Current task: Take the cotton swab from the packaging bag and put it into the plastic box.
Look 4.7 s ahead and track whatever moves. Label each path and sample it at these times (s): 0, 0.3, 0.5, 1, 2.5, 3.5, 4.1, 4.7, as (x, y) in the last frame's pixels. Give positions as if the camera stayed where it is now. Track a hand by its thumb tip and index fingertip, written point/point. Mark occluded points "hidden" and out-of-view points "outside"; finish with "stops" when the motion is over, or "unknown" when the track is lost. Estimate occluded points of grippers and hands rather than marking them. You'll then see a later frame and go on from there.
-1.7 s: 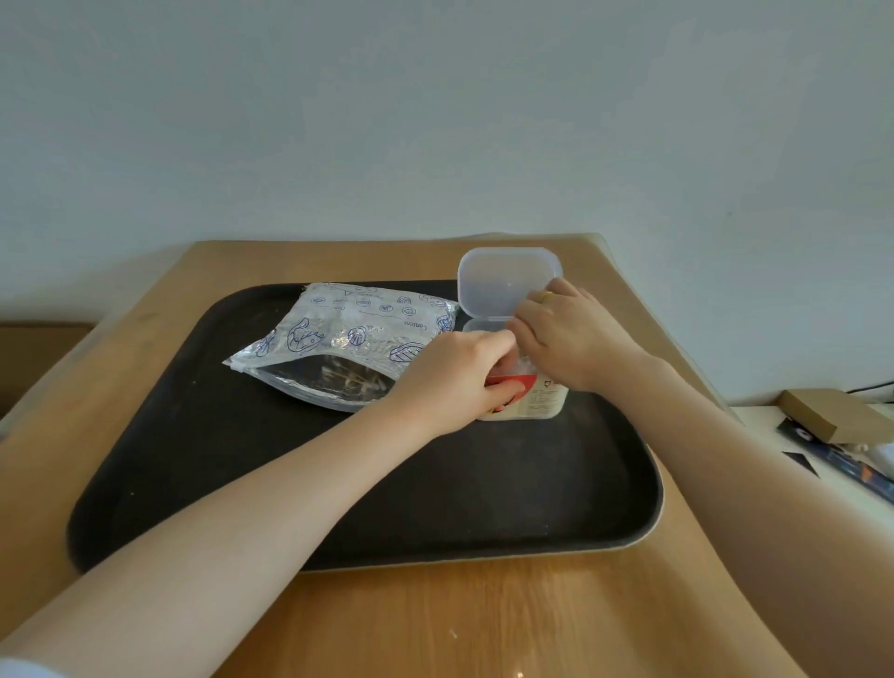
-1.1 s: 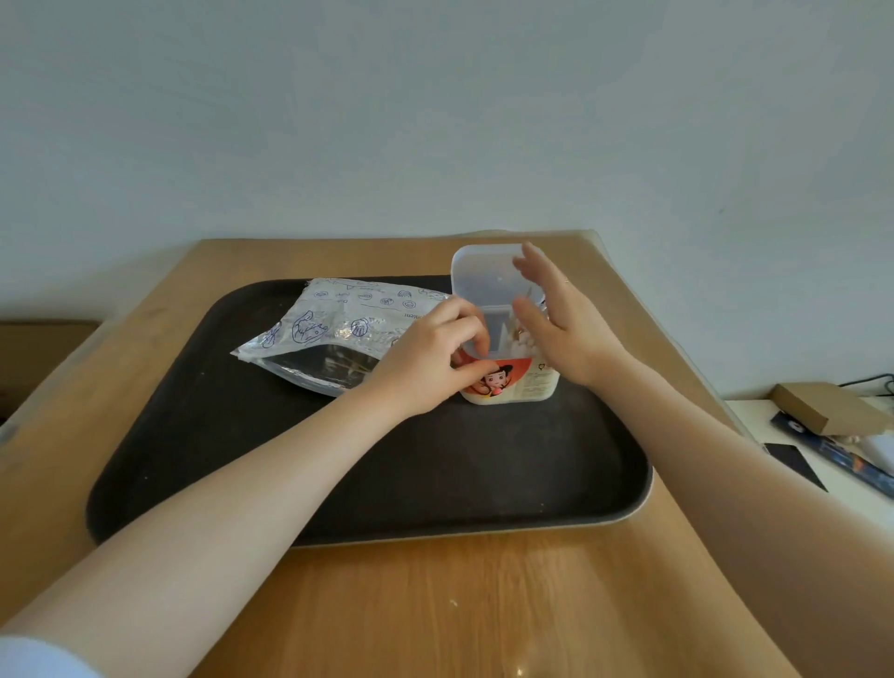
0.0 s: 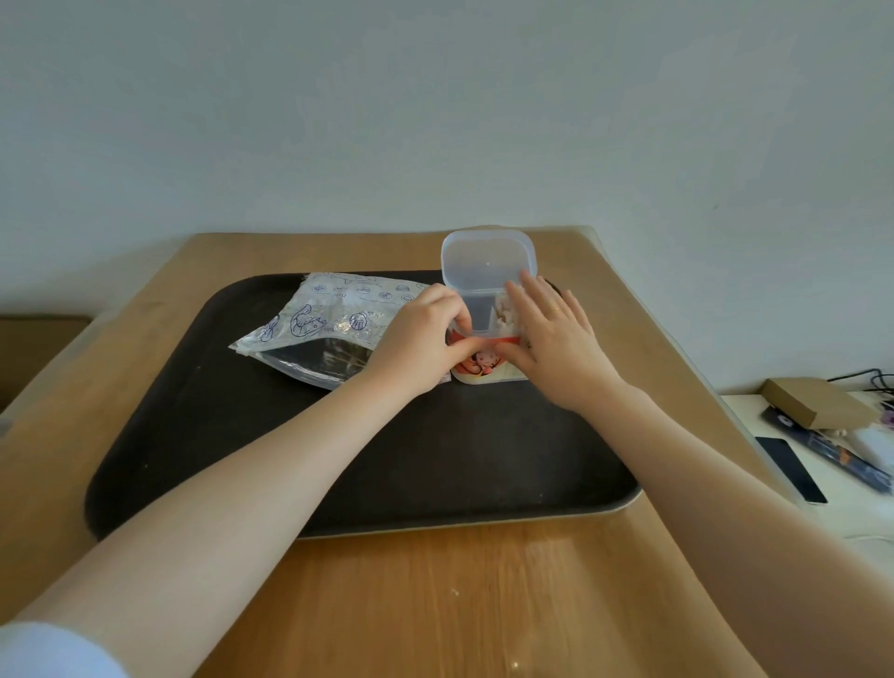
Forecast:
printed zip packaging bag: (337, 326) (337, 326) (337, 326) (357, 323) (331, 333) (312, 337) (285, 347) (285, 347)
large bunch of cotton swabs: hidden hidden hidden hidden (373, 357) (432, 328) (405, 327) (416, 318)
left hand: (484, 339)/(463, 331) (483, 338)/(464, 330) (462, 323)/(468, 293) (297, 356)/(319, 338) (325, 367)/(356, 285) (403, 338)/(394, 335) (407, 312)/(422, 345) (402, 312)/(412, 317)
right hand: (493, 339)/(505, 279) (499, 345)/(517, 301) (497, 334)/(494, 278) (399, 374)/(391, 372) (418, 368)/(414, 362) (464, 352)/(445, 313) (432, 315)/(413, 327) (418, 316)/(394, 297)

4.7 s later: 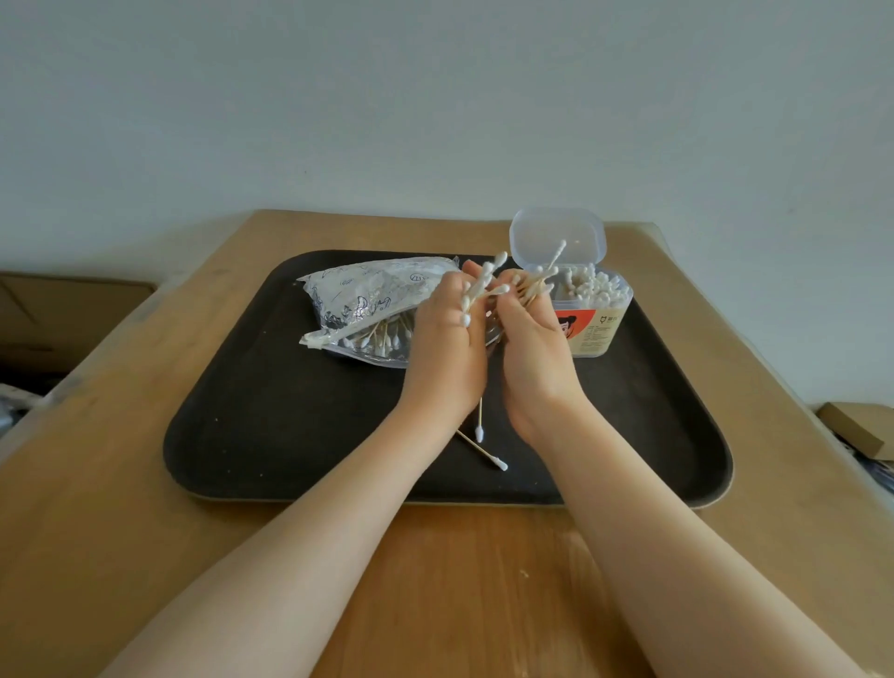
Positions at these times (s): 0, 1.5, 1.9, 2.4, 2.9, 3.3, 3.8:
large bunch of cotton swabs: (494, 291) (448, 276) (394, 264) (422, 263) (456, 266) (496, 327) (506, 323)
left hand: (479, 285)/(488, 291) (482, 253)/(483, 305) (415, 216)/(447, 272) (463, 229)/(461, 272) (497, 257)/(496, 297) (523, 357)/(503, 373) (527, 381)/(534, 343)
right hand: (497, 289)/(476, 267) (493, 250)/(448, 276) (448, 297)/(412, 335) (501, 294)/(411, 297) (496, 262)/(441, 319) (495, 252)/(461, 269) (472, 299)/(493, 318)

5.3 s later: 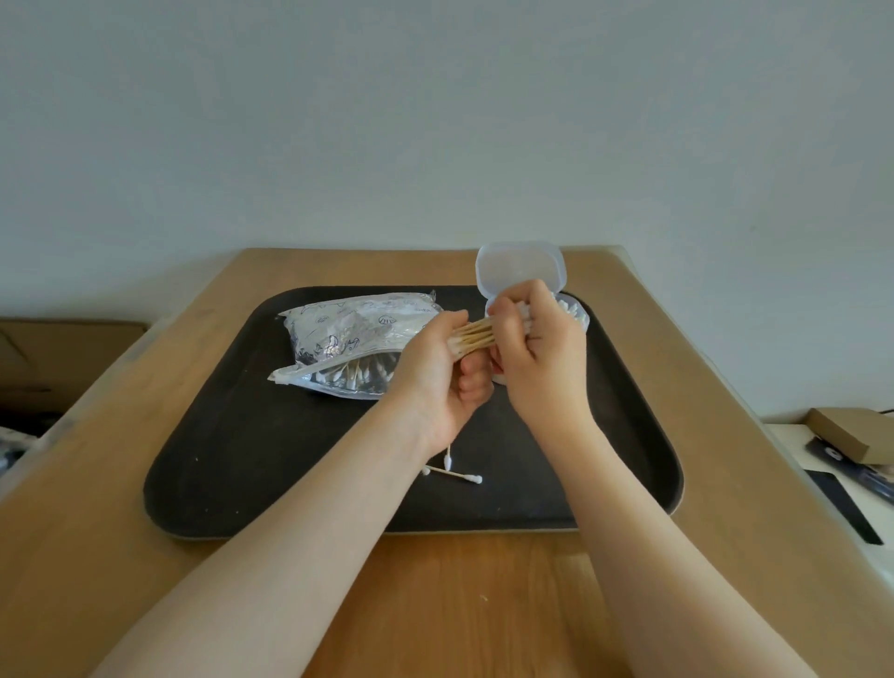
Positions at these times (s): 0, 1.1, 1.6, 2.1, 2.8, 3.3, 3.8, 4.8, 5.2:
clear plastic box with hinged lid: (538, 301) (519, 326) (531, 322) (544, 321) stops
printed zip packaging bag: (358, 343) (358, 343) (379, 337) (356, 325) (352, 304) (356, 329) stops
a few cotton swabs: (450, 468) (450, 468) (450, 468) (450, 468) (450, 468) (449, 444) (475, 433) (478, 430) (450, 368)
left hand: (469, 315)/(476, 342) (503, 334)/(498, 323) (402, 380)/(409, 371) (362, 352)/(369, 276) (364, 325)/(370, 252) (410, 409)/(426, 397) (394, 457)/(390, 468) (439, 456)/(444, 439) (428, 349)/(447, 370)
right hand: (503, 299)/(495, 313) (497, 329)/(528, 348) (499, 330)/(494, 325) (464, 398)/(427, 381) (414, 371)/(414, 372) (465, 444)/(442, 420) (501, 442)/(513, 435) (492, 439)/(501, 422) (447, 375)/(442, 385)

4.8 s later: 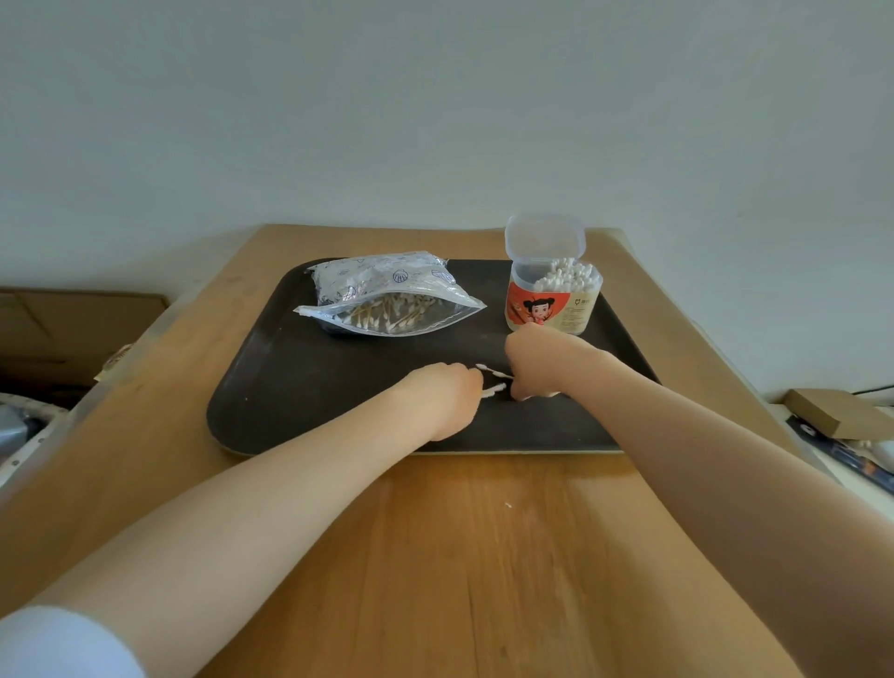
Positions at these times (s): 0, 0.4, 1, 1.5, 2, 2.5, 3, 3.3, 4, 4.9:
a few cotton swabs: (494, 380) (476, 318) (484, 312) (479, 315) (486, 290) (549, 253) hidden hidden hidden hidden
left hand: (463, 398)/(465, 387) (457, 301)/(472, 321) (481, 321)/(489, 347) (472, 281)/(483, 319) (469, 276)/(481, 278) (537, 282)/(530, 276) (532, 291)/(525, 277) (489, 279)/(503, 254) (364, 284)/(403, 230) (369, 300)/(406, 243)
right hand: (508, 387)/(515, 374) (474, 323)/(472, 329) (493, 295)/(489, 297) (486, 284)/(484, 298) (502, 282)/(491, 283) (551, 231)/(540, 237) (518, 282)/(538, 303) (524, 276)/(529, 272) (418, 341)/(401, 299) (408, 316)/(406, 301)

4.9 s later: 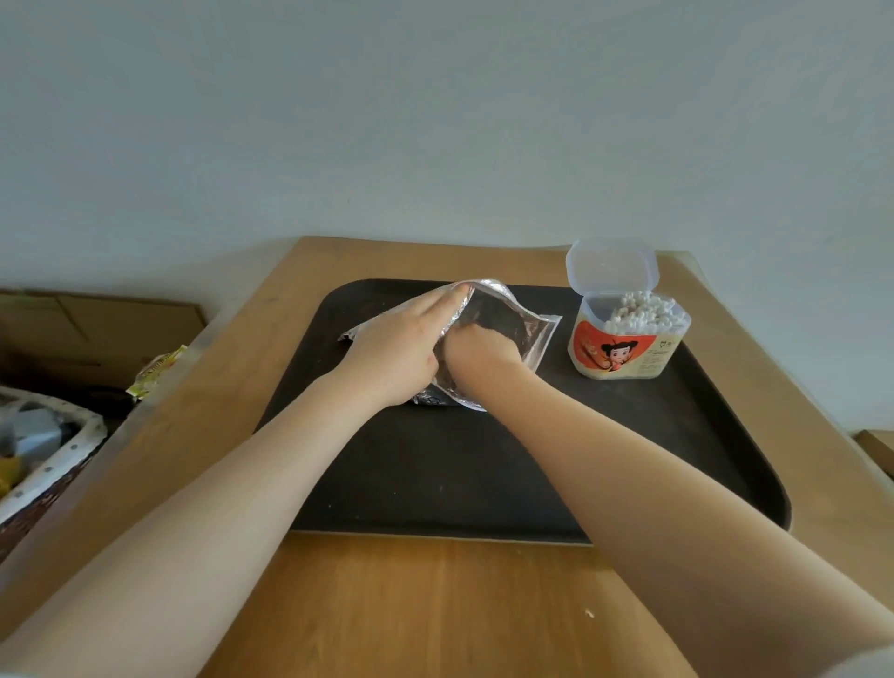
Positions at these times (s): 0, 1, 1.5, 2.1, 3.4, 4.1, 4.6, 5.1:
printed zip packaging bag: (454, 338) (429, 324) stops
bunch of cotton swabs: hidden (556, 367) (534, 331) (555, 374) (554, 341) (535, 381) (502, 375) (520, 375)
single cotton swab: hidden hidden (604, 489) (604, 489) (604, 489) (604, 489) (583, 475) (562, 365)
left hand: (422, 340)/(465, 277) (558, 387)/(549, 393) (546, 341)/(552, 363) (570, 396)/(572, 409) (588, 353)/(598, 376) (576, 393)/(560, 421) (533, 376)/(531, 392) (551, 385)/(557, 394)
right hand: (460, 354)/(457, 334) (566, 354)/(558, 366) (571, 349)/(550, 354) (556, 322)/(547, 308) (613, 308)/(537, 308) (533, 352)/(514, 329) (559, 454)/(560, 454) (549, 351)/(541, 335)

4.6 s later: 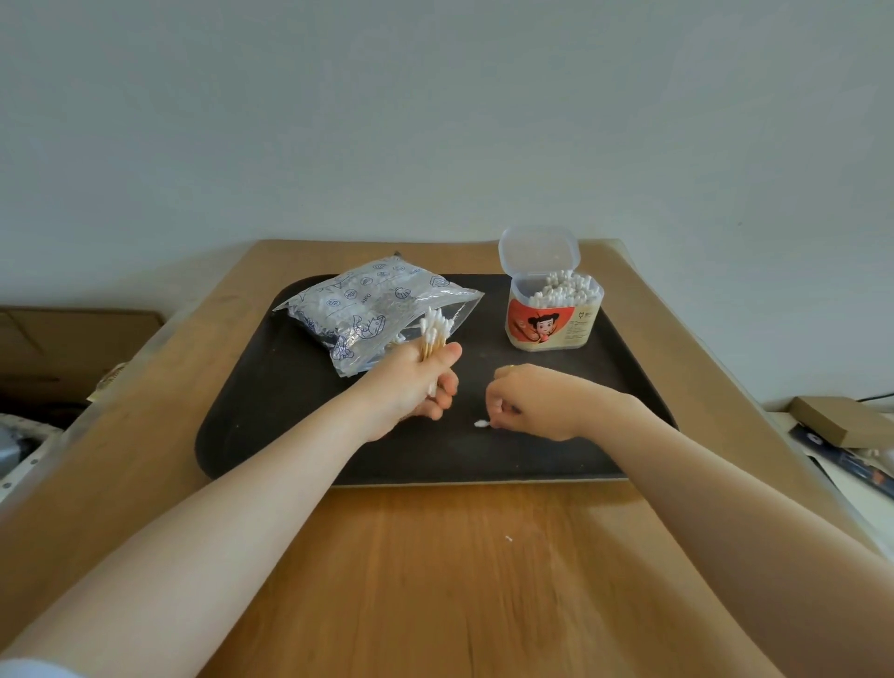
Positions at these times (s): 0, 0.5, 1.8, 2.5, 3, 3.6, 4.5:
clear plastic box with hinged lid: (552, 303) (552, 303) (552, 303) (559, 301) (565, 315) (583, 328) (587, 337)
bunch of cotton swabs: (433, 345) (447, 343) (504, 289) (558, 256) (560, 304) (606, 289) (597, 313)
single cotton swab: (500, 422) (467, 323) hidden hidden hidden hidden hidden
left hand: (460, 344)/(460, 359) (474, 349)/(478, 356) (486, 252)/(498, 278) (546, 317)/(527, 298) (553, 358)/(533, 335) (573, 325)/(550, 325) (574, 377)/(541, 319)
right hand: (489, 414)/(492, 415) (471, 321)/(464, 308) (511, 276)/(510, 275) (554, 248)/(549, 246) (568, 301)/(564, 301) (621, 289)/(618, 289) (611, 305)/(607, 304)

